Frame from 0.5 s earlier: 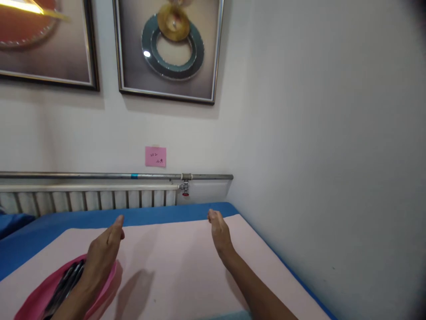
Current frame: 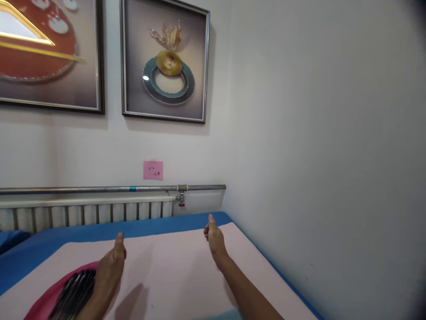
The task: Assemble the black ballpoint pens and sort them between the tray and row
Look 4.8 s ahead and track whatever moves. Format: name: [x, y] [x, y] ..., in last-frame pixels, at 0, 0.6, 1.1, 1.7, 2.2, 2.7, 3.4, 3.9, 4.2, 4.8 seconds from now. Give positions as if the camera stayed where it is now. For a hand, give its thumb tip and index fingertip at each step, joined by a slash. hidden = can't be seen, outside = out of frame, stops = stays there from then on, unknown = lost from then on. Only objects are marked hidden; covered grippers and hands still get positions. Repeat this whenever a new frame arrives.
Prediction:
black ballpoint pen: hidden hidden hidden [151, 261] [145, 265] [141, 256] [135, 262] stops
clear and black pen cap: hidden hidden hidden [157, 242] [173, 242] hidden hidden hidden hidden hidden
left hand: [123, 236]/[120, 258] [121, 238]/[123, 258] [103, 271]/[99, 278] [156, 251]/[156, 258] [151, 254]/[150, 259] [138, 248]/[140, 249] [127, 246]/[128, 246] stops

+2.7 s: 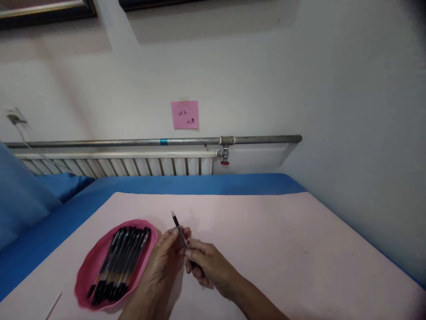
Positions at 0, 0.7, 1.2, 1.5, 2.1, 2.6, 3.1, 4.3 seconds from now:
black ballpoint pen: [183, 240] [176, 251] [176, 251] [176, 252] [175, 252] [175, 254] [177, 255] [158, 288]
left hand: [176, 228]/[179, 227] [162, 225]/[165, 222] [160, 226]/[164, 221] [158, 224]/[163, 223] [159, 225]/[163, 222] [158, 223]/[162, 224] [159, 228]/[161, 226] [175, 235]/[169, 246]
right hand: [186, 252]/[182, 256] [184, 264]/[179, 272] [183, 263]/[178, 269] [182, 265]/[180, 270] [182, 265]/[180, 270] [181, 267]/[180, 272] [182, 266]/[180, 271] [180, 271]/[175, 266]

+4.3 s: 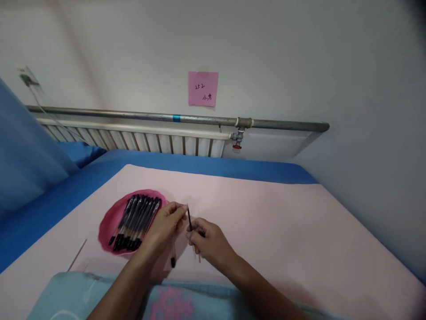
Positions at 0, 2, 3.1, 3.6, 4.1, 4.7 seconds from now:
right hand: [191, 236]/[187, 231] [185, 252]/[184, 251] [188, 242]/[181, 234] [188, 242]/[177, 232] [188, 242]/[183, 239] [186, 241]/[185, 241]

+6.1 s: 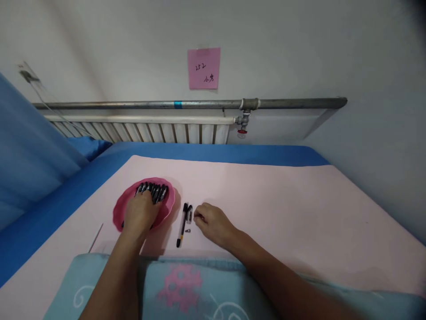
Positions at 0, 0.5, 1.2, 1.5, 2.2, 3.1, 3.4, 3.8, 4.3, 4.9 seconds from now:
black ballpoint pen: hidden hidden [201, 215] [196, 219] [193, 202] [193, 214] [190, 213] [189, 211] stops
clear and black pen cap: hidden hidden [218, 193] [229, 198] hidden hidden hidden hidden hidden [206, 213]
left hand: [157, 199]/[150, 200] [145, 198]/[141, 202] [209, 205]/[209, 212] [206, 204]/[204, 208] [191, 190]/[194, 190] [178, 187]/[180, 186] [175, 187]/[174, 186] [173, 186]/[173, 185] [174, 185]/[172, 185] [170, 186]/[168, 185]
right hand: [199, 217]/[196, 221] [199, 218]/[196, 222] [221, 181]/[216, 187] [223, 186]/[222, 188] [195, 213]/[193, 214] [198, 219]/[193, 226] [195, 220]/[194, 224] [196, 219]/[194, 223] [195, 218]/[197, 220] [191, 223]/[199, 219]

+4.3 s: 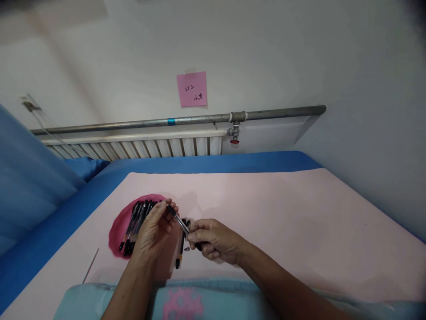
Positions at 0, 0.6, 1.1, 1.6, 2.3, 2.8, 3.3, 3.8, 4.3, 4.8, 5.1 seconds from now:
black ballpoint pen: [184, 227] [183, 226] [188, 224] [184, 229] [185, 233] [201, 239] [191, 244] stops
clear and black pen cap: hidden [202, 229] hidden hidden hidden hidden hidden [208, 230] [205, 235] [204, 238] [203, 240]
black ink refill: hidden hidden hidden hidden [165, 213] [158, 214] [169, 219] [201, 235] hidden hidden hidden
left hand: [168, 203]/[166, 203] [165, 203]/[163, 202] [162, 205]/[162, 202] [165, 204]/[161, 206] [161, 203]/[159, 204] [144, 201]/[141, 202] [159, 203]/[157, 205] [180, 209]/[181, 209] [179, 209]/[185, 210] [187, 209]/[201, 213] [180, 209]/[187, 209]
right hand: [190, 236]/[192, 237] [188, 241]/[195, 236] [190, 232]/[195, 235] [189, 240]/[192, 242] [191, 241]/[192, 245] [203, 244]/[199, 235] [195, 235]/[195, 237] [198, 236]/[198, 235] [198, 237]/[198, 239] [194, 233]/[189, 234] [201, 241]/[201, 246]

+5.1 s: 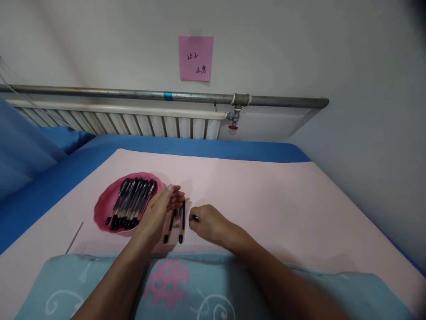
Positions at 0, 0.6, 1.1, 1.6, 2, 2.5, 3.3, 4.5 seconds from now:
clear and black pen cap: [194, 218] [192, 210] [190, 211] [188, 210] [187, 210] [186, 208] [186, 208] hidden
left hand: [173, 187]/[181, 188] [164, 182]/[172, 187] [162, 182]/[169, 187] [155, 179]/[162, 184] [123, 176]/[131, 177] [122, 176]/[130, 178] [120, 191]/[117, 192] [187, 199]/[187, 207]
right hand: [192, 219]/[191, 224] [195, 212]/[188, 207] [193, 210]/[189, 209] [193, 217]/[189, 214] [192, 211]/[188, 212] [193, 211]/[189, 212] [195, 207]/[190, 207] [217, 176]/[215, 180]

